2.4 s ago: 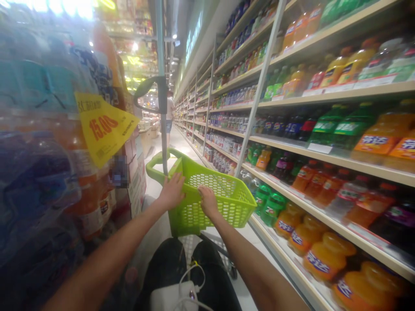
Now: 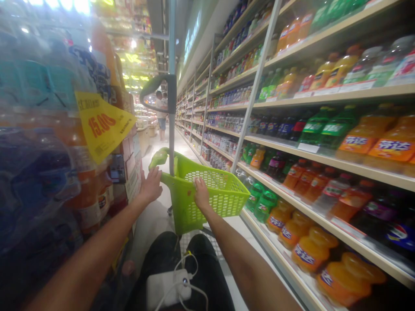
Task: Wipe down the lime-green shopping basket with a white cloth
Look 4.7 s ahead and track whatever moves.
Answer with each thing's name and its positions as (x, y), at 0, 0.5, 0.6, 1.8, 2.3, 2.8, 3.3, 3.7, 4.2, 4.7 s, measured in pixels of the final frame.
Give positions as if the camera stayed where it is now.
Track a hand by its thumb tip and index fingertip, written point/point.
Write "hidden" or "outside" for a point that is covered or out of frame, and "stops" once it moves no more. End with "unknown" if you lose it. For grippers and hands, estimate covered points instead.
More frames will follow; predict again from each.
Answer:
lime-green shopping basket cart: (196, 192) (199, 191) (199, 190) (200, 190) (200, 190) (199, 188) (196, 184) (191, 186) (184, 188) (182, 188)
white cloth: (196, 181) (186, 176) (184, 176) (176, 168) (188, 177) (187, 179) (179, 177) (183, 176) (190, 177) (191, 176)
left hand: (161, 185)/(164, 172) (165, 191)/(168, 172) (166, 192)/(169, 173) (163, 183)/(165, 168) (164, 179)/(166, 172) (167, 182)/(167, 174) (171, 185)/(175, 174) (174, 188)/(175, 173) (174, 190)/(175, 172) (178, 191)/(181, 173)
right hand: (198, 190)/(194, 179) (188, 186)/(182, 176) (187, 187)/(181, 179) (176, 180)/(170, 171) (190, 187)/(185, 175) (190, 189)/(186, 176) (182, 187)/(178, 173) (184, 178)/(179, 172) (190, 175)/(187, 178) (190, 174)/(187, 174)

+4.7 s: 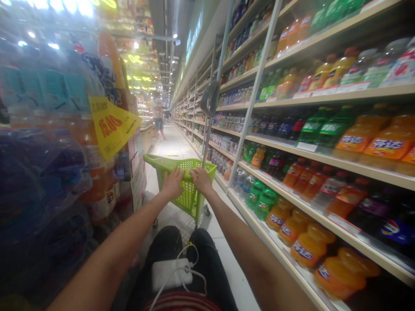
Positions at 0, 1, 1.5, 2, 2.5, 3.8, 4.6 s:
white cloth: (193, 173) (201, 173) (197, 172) (196, 172) (209, 170) (203, 168) (218, 171)
right hand: (192, 172)/(189, 171) (201, 173)/(198, 171) (199, 176)/(196, 171) (196, 180)/(191, 172) (209, 177)/(207, 167) (205, 178)/(201, 172) (218, 177)/(214, 170)

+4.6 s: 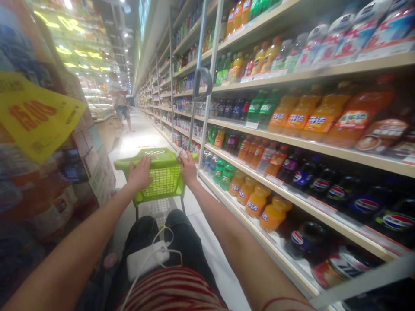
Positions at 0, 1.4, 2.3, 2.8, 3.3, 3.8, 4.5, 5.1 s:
lime-green shopping basket cart: (158, 175) (152, 177) (153, 177) (153, 177) (152, 178) (151, 178) (151, 177) (148, 177)
white cloth: (182, 156) hidden (129, 160) (145, 162) (125, 163) (119, 163) (125, 164) (118, 161)
left hand: (151, 176)/(150, 157) (152, 172)/(150, 154) (126, 166)/(131, 156) (143, 168)/(145, 158) (124, 167)/(127, 159) (120, 165)/(122, 159) (124, 167)/(129, 160) (116, 164)/(120, 158)
right hand: (182, 163)/(178, 156) (148, 152)/(149, 145) (164, 163)/(164, 155) (163, 166)/(162, 158) stops

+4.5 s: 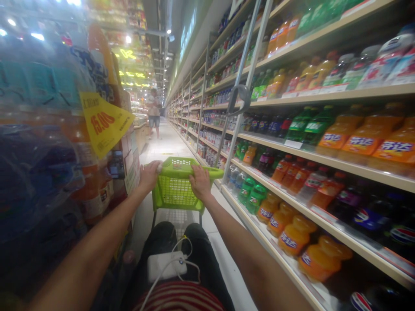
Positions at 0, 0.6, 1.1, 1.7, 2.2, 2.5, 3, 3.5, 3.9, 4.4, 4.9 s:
lime-green shopping basket cart: (180, 183) (177, 182) (173, 176) (171, 170) (175, 175) (175, 175) (176, 179) (182, 178) (181, 180) (178, 179) (177, 179)
white cloth: (160, 167) (154, 164) (158, 163) (189, 168) (189, 163) (188, 162) (181, 169) (217, 166) (203, 170) (208, 168) (208, 165)
left hand: (158, 169)/(163, 164) (152, 166)/(156, 161) (156, 169)/(160, 160) (186, 171)/(191, 165) (189, 172)/(187, 157) (183, 162)/(190, 155) (175, 178)/(175, 166) (174, 176)/(175, 165) (183, 180)/(186, 168) (179, 178)/(179, 167) (180, 178)/(181, 166)
right hand: (191, 176)/(191, 166) (192, 175)/(192, 166) (193, 177)/(193, 166) (194, 176)/(194, 165) (185, 169)/(192, 156) (183, 167)/(192, 154) (185, 173)/(178, 164) (219, 173)/(213, 165) (206, 175)/(200, 167) (208, 173)/(206, 168) (212, 165)/(209, 165)

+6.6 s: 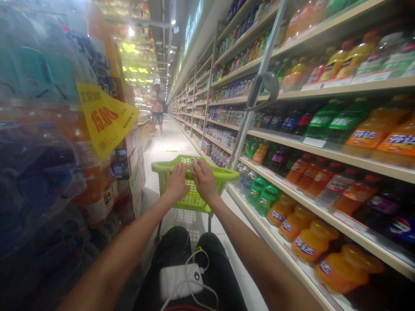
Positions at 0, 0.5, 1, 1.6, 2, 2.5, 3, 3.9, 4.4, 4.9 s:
white cloth: (195, 165) (189, 164) (188, 164) (192, 162) (206, 162) (215, 162) (206, 164) (214, 166) (197, 163) (198, 164)
right hand: (198, 174)/(193, 164) (194, 173)/(190, 164) (192, 173)/(186, 164) (194, 171)/(188, 163) (205, 170)/(201, 162) (213, 172)/(210, 163) (208, 174)/(203, 166) (219, 178)/(212, 166) (199, 174)/(194, 164) (200, 172)/(194, 162)

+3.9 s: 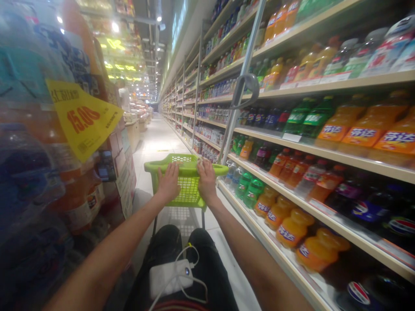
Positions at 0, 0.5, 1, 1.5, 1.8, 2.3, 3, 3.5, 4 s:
white cloth: (200, 164) (184, 162) (185, 162) (190, 161) (189, 161) (191, 162) (187, 160) (186, 163) (191, 163)
left hand: (178, 185)/(179, 165) (172, 184)/(170, 165) (170, 185)/(170, 166) (165, 181)/(165, 165) (166, 180)/(166, 165) (165, 182)/(165, 166) (170, 182)/(169, 165) (175, 184)/(174, 169) (183, 183)/(181, 168)
right hand: (205, 175)/(198, 164) (186, 172)/(181, 163) (187, 170)/(181, 161) (192, 168)/(188, 160) (191, 167)/(187, 159) (195, 167)/(191, 160) (189, 167)/(184, 160) (189, 170)/(182, 162) (194, 169)/(188, 160)

